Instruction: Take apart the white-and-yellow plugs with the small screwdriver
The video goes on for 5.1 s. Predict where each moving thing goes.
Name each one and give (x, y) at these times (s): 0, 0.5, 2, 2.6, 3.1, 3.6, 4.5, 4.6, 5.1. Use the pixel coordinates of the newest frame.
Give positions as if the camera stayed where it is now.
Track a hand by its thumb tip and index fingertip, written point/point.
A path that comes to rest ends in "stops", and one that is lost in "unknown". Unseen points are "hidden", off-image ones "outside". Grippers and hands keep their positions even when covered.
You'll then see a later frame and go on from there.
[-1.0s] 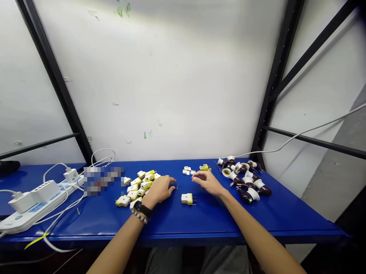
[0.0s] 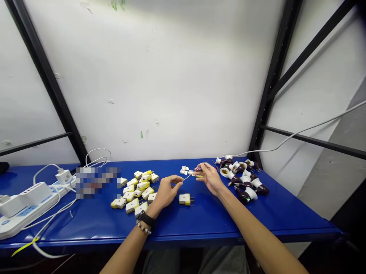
small screwdriver: (193, 173) (192, 173) (192, 176) (187, 178) stops
left hand: (182, 182)/(185, 181) (182, 182)/(185, 181) (186, 193)/(188, 185) (184, 191)/(188, 190) (184, 192)/(188, 192) (185, 192)/(187, 192) (184, 192)/(189, 191) (185, 192)/(187, 190) (183, 192)/(188, 194)
right hand: (201, 162)/(199, 166) (199, 163)/(198, 167) (191, 167)/(191, 171) (180, 175)/(185, 179) (180, 175)/(182, 177) (177, 177)/(181, 180) (180, 176)/(184, 177) (180, 176)/(183, 177) (181, 176)/(181, 174)

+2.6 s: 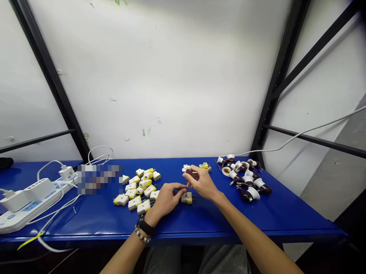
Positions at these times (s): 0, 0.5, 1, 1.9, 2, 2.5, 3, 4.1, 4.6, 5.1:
white-and-yellow plug: (187, 198) (188, 198) (187, 198) (187, 197) (188, 198) (187, 198) (187, 198) (147, 184) stops
white-and-yellow plug: hidden hidden hidden hidden hidden hidden hidden (202, 175) (198, 185) (192, 187)
left hand: (186, 190)/(190, 189) (186, 191)/(191, 191) (187, 191)/(190, 191) (186, 191)/(191, 190) (187, 191)/(189, 189) (185, 191)/(190, 193) (190, 197)/(191, 189) (151, 187)/(149, 186) (183, 172)/(188, 169) (180, 171)/(183, 170)
right hand: (182, 174)/(187, 178) (182, 174)/(185, 177) (180, 176)/(184, 179) (183, 175)/(186, 176) (183, 175)/(186, 176) (184, 175)/(184, 173) (194, 163)/(191, 164) (200, 178)/(200, 172) (198, 193)/(198, 184) (192, 196)/(191, 185)

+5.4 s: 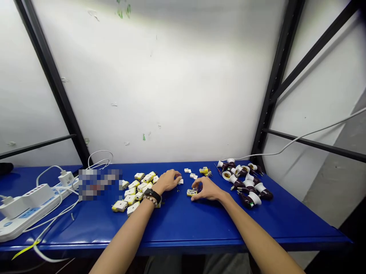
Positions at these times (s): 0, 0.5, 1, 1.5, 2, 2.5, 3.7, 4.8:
small screwdriver: hidden (197, 183) (196, 185) (206, 176) (201, 170) (199, 171) (197, 175) (194, 177)
white plug cover: (181, 181) (187, 188) (190, 191) hidden hidden hidden hidden hidden
left hand: (180, 178)/(181, 176) (186, 191)/(188, 187) (187, 191)/(190, 185) (172, 187)/(174, 188) (185, 179)/(187, 178) (189, 178)/(188, 180) (190, 182)/(193, 184) (189, 186)/(193, 190)
right hand: (192, 200)/(192, 189) (189, 199)/(188, 179) (188, 199)/(188, 181) (204, 162)/(202, 166) (206, 161)/(204, 165) (206, 161)/(205, 166) (196, 166)/(197, 171) (188, 171)/(187, 171)

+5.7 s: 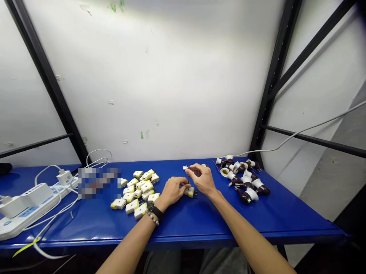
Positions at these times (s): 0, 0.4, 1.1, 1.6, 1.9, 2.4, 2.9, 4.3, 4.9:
small screwdriver: (193, 174) (194, 174) (209, 163) (208, 166) (207, 168) (202, 174) (198, 175) (199, 174) (200, 169)
white-and-yellow plug: (189, 192) (189, 192) (142, 182) (141, 181) hidden hidden hidden hidden hidden
white-and-yellow plug: hidden hidden (202, 168) (201, 168) (202, 168) (193, 180) (188, 181) stops
white plug cover: (192, 173) (192, 173) (192, 173) (192, 173) (192, 173) (184, 180) (184, 177) hidden hidden
left hand: (189, 185)/(190, 188) (189, 185)/(189, 189) (146, 183)/(144, 176) (169, 185)/(174, 181) (187, 179)/(193, 175) (183, 178)/(185, 178) (183, 180)/(185, 175) (179, 178)/(184, 174) (180, 182)/(181, 183)
right hand: (185, 170)/(186, 171) (185, 170)/(185, 171) (204, 163)/(205, 162) (203, 170)/(205, 167) (203, 169)/(206, 170) (195, 182)/(196, 176) (193, 188)/(191, 172) (191, 180)/(191, 173) (204, 157)/(203, 162)

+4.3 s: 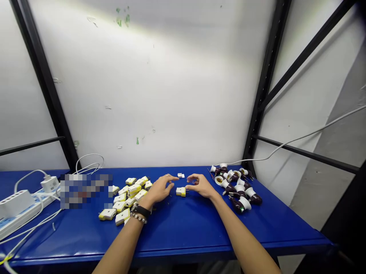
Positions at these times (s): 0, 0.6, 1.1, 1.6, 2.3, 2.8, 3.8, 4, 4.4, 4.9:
small screwdriver: (194, 181) (195, 176) (191, 173) (191, 173) (185, 172) (184, 176) (184, 174) (185, 175) (193, 172) (201, 176)
white-and-yellow plug: (181, 192) (181, 192) (181, 192) (181, 192) (182, 192) (182, 191) (181, 191) (182, 192) (181, 192) (133, 182)
left hand: (174, 185)/(180, 181) (175, 189)/(176, 191) (181, 183)/(182, 182) (180, 183)/(182, 182) (181, 187)/(183, 187) (181, 185)/(184, 187) (180, 186)/(184, 188) (180, 186)/(184, 188) (182, 194)/(184, 186) (138, 180)/(136, 177)
right hand: (186, 188)/(187, 180) (200, 164)/(198, 169) (197, 165)/(195, 169) (197, 165)/(196, 169) (181, 168)/(183, 171) (182, 168)/(181, 167) (179, 170)/(178, 171) (180, 170)/(178, 173) (197, 160)/(192, 163) (197, 177)/(201, 174)

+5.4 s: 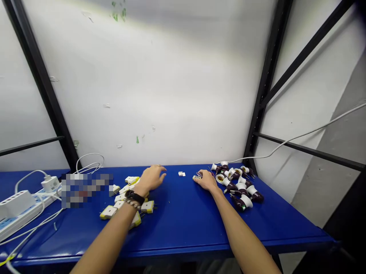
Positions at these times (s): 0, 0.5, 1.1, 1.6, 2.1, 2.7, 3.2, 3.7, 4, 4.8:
small screwdriver: (200, 175) (195, 178) (191, 180) (190, 181) (189, 182) (191, 181) (195, 177) (190, 171) stops
white-and-yellow plug: (196, 177) (191, 181) (183, 186) stops
white plug cover: (182, 174) (183, 174) (172, 183) (179, 185) (180, 186) hidden hidden hidden hidden hidden
left hand: (165, 174)/(166, 172) (185, 177)/(184, 172) (171, 185)/(175, 181) (179, 188)/(181, 183) (180, 189)/(182, 185) (170, 193)/(172, 189) (170, 204)/(170, 204) (181, 180)/(181, 180) (181, 179)/(182, 179) (184, 182)/(186, 180)
right hand: (195, 179)/(196, 174) (189, 183)/(190, 177) (184, 190)/(185, 181) (182, 192)/(183, 182) (181, 192)/(183, 184) (182, 190)/(184, 185) (193, 165)/(192, 169) (195, 162)/(194, 167) (195, 162)/(194, 166) (188, 162)/(189, 167)

